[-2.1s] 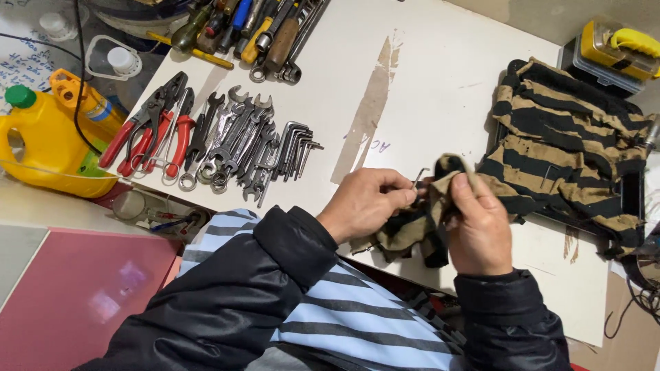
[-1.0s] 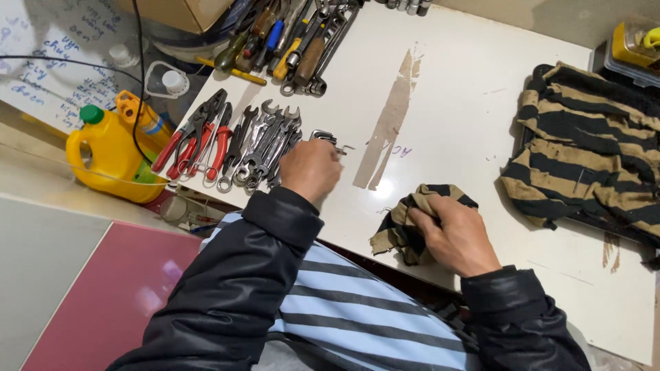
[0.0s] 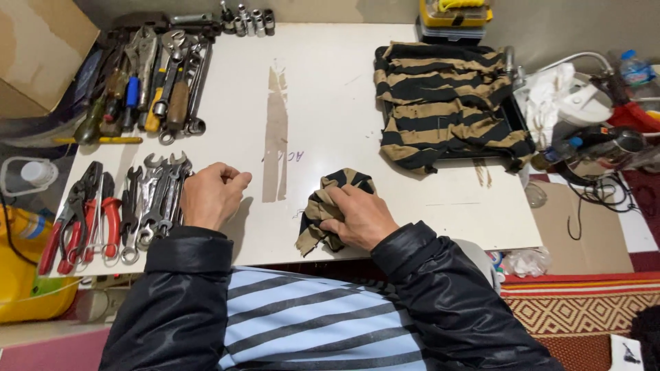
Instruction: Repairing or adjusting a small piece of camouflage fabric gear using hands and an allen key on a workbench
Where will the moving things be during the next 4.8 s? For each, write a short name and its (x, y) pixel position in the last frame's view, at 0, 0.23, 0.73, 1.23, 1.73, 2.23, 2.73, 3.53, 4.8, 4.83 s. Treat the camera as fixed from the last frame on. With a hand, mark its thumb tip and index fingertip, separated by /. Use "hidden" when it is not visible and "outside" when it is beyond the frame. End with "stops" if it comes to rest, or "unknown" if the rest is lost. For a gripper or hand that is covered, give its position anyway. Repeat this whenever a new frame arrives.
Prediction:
small tan and black striped rag: (330, 209) (332, 210) (344, 196) stops
blue and black striped cloth: (315, 319) (315, 319) (315, 319) (316, 318) (355, 264) (364, 239) (355, 234) (318, 235) (314, 263) (341, 255)
left hand: (247, 181)/(237, 184) (251, 181)/(241, 183) (257, 179)/(253, 184) (266, 184)/(263, 185) (305, 282)/(298, 247) (256, 264)/(274, 238) (284, 265)/(273, 221) (188, 245)/(187, 224) (209, 304)/(191, 270) (218, 301)/(200, 265)
right hand: (323, 222)/(331, 201) (340, 204)/(335, 168) (370, 344)/(375, 310) (410, 321)/(404, 319) (478, 242)/(477, 232) (472, 210)/(479, 196) (474, 175)/(475, 168) (462, 234)/(461, 226) (463, 194)/(460, 191) (466, 185)/(463, 185)

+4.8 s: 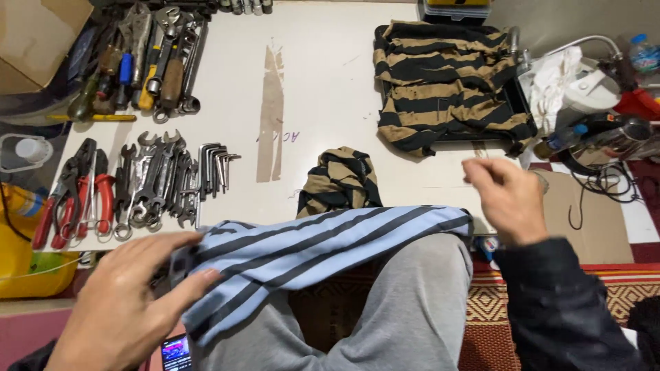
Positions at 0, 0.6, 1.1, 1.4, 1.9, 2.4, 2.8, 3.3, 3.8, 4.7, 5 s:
small tan and black striped rag: (339, 180) (339, 180) (339, 180) (339, 180) (339, 180) (339, 180) (339, 180) (339, 180) (339, 180) (337, 158) (346, 161)
small dark allen key: (439, 105) (439, 105) (439, 105) (439, 105) (439, 105) (447, 100) (420, 104) (367, 112) (335, 136) hidden hidden
left hand: (214, 278)/(197, 244) (314, 178)/(313, 174) (318, 176)/(317, 175) (318, 176)/(318, 176) (320, 182)/(319, 180) (321, 181)/(320, 180) (320, 180)/(318, 178) (331, 141)/(333, 133) (340, 148)/(340, 141) (329, 160)/(336, 159) (336, 170)/(341, 166)
right hand: (468, 168)/(464, 169) (445, 118)/(450, 112) (447, 110)/(451, 115) (452, 102)/(454, 111) (448, 107)/(453, 111) (457, 103)/(450, 111) (447, 107)/(450, 104) (371, 128)/(366, 124) (343, 159)/(339, 155) (342, 149)/(340, 134) (346, 150)/(341, 138)

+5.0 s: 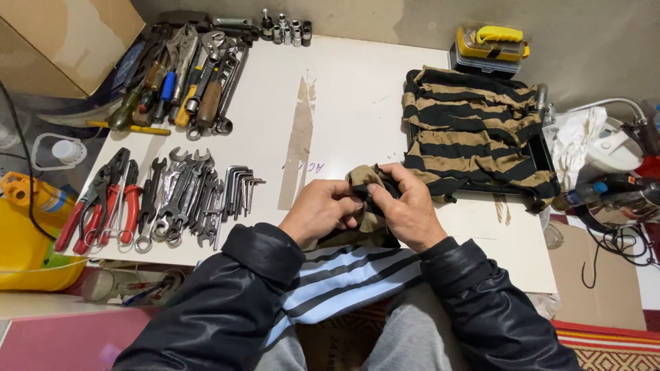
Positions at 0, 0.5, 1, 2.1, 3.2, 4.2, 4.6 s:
small tan and black striped rag: (369, 198) (373, 187) (375, 198) (366, 210) (369, 211) (367, 202) (376, 215)
left hand: (356, 204)/(361, 200) (353, 188)/(355, 185) (352, 179)/(355, 175) (359, 208)/(359, 207) (359, 203)/(362, 203) stops
right hand: (370, 188)/(367, 175) (376, 178)/(377, 156) (392, 174)/(391, 162) (370, 188)/(379, 207) (374, 191)/(378, 202) (367, 185)/(368, 191) (387, 188)/(384, 189)

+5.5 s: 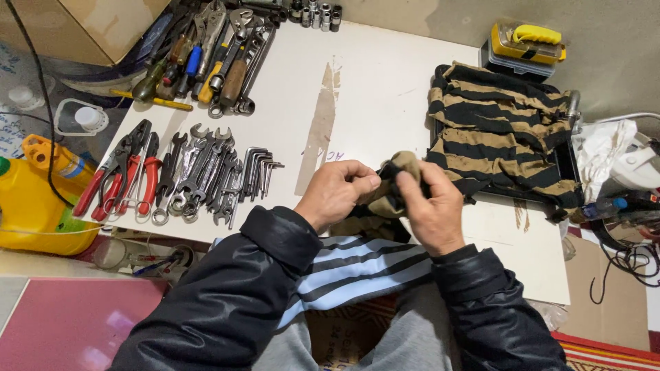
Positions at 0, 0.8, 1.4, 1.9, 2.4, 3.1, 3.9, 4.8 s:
left hand: (375, 180)/(375, 179) (383, 191)/(384, 185) (382, 201)/(386, 189) (386, 199)/(392, 190) (383, 196)/(389, 188) (384, 191)/(386, 187) (380, 187)/(380, 180) (380, 183)/(378, 174)
right hand: (399, 174)/(398, 166) (393, 178)/(394, 168) (393, 183)/(395, 170) (402, 178)/(403, 167) (395, 187)/(397, 172) (398, 171)/(406, 161) (405, 169)/(412, 161) (394, 173)/(387, 168)

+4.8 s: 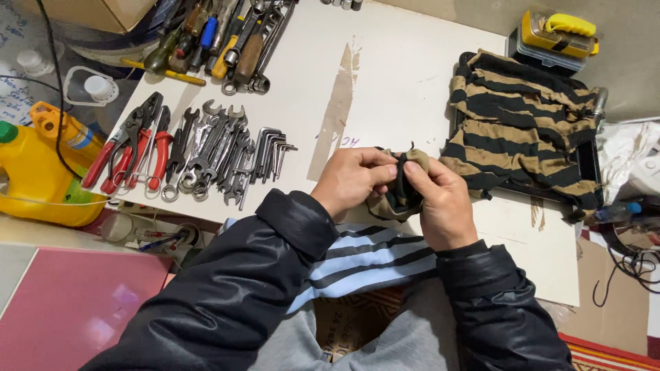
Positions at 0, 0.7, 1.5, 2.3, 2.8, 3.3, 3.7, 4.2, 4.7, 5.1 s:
small tan and black striped rag: (398, 185) (401, 179) (411, 178) (393, 175) (405, 175) (405, 189) (403, 191) (412, 190) stops
small dark allen key: (411, 146) (406, 141) hidden (373, 120) (387, 128) hidden hidden hidden hidden (425, 147)
left hand: (395, 173)/(393, 163) (395, 164)/(395, 160) (392, 172)/(392, 169) (372, 135)/(375, 136) (382, 147)/(380, 144) (400, 175)/(404, 168) (398, 171)/(399, 167) (406, 176)/(406, 176) stops
right hand: (411, 163)/(404, 157) (416, 160)/(420, 147) (434, 155)/(439, 143) (372, 199)/(391, 171) (447, 154)/(444, 147) (416, 165)/(414, 158) (413, 172)/(412, 164) (426, 165)/(425, 159) (423, 170)/(422, 164) (418, 171)/(418, 165)

